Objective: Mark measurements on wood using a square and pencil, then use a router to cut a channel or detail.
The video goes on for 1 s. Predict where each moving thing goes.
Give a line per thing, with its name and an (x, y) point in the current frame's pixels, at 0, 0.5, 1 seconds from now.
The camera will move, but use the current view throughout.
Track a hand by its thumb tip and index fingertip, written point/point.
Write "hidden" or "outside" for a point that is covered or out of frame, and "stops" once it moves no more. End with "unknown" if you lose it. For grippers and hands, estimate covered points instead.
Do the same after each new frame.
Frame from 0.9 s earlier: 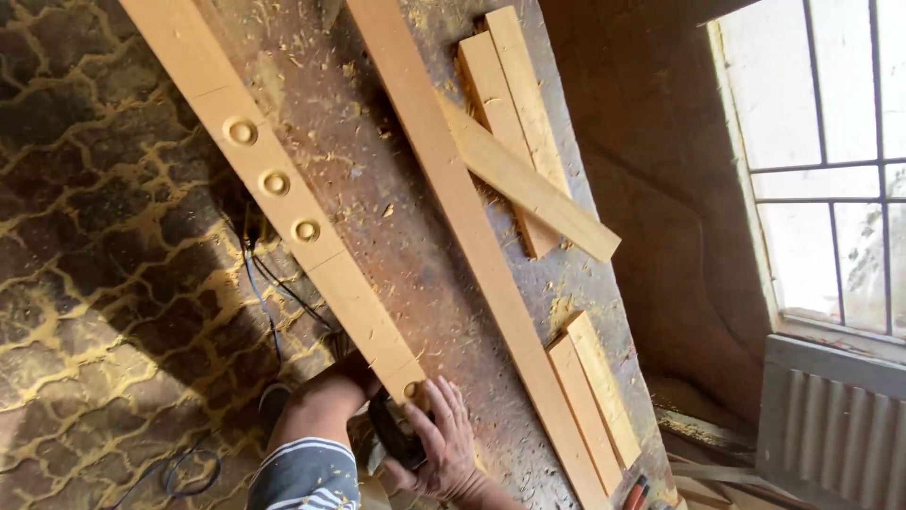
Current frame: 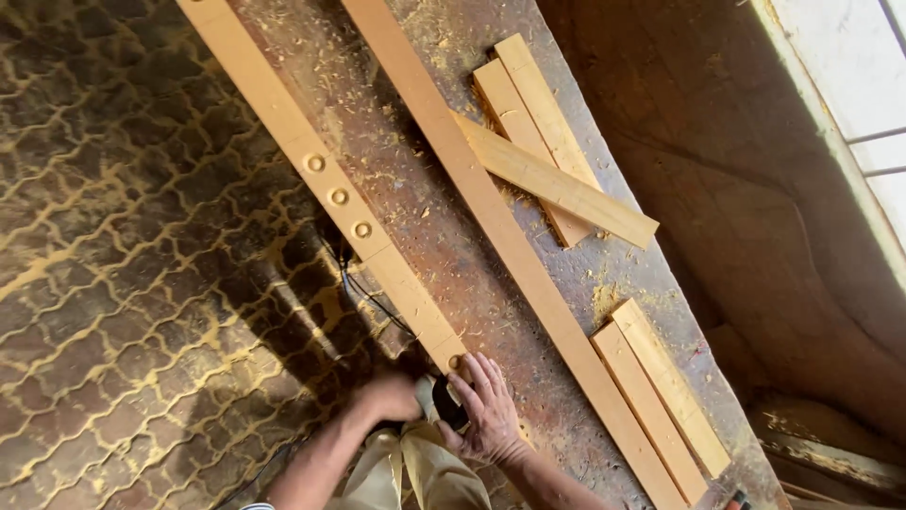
left hand: (419, 404)/(417, 387) (457, 423)/(456, 405) (429, 419)/(418, 421)
right hand: (442, 418)/(455, 368) (446, 450)/(477, 381) (465, 418)/(489, 361)

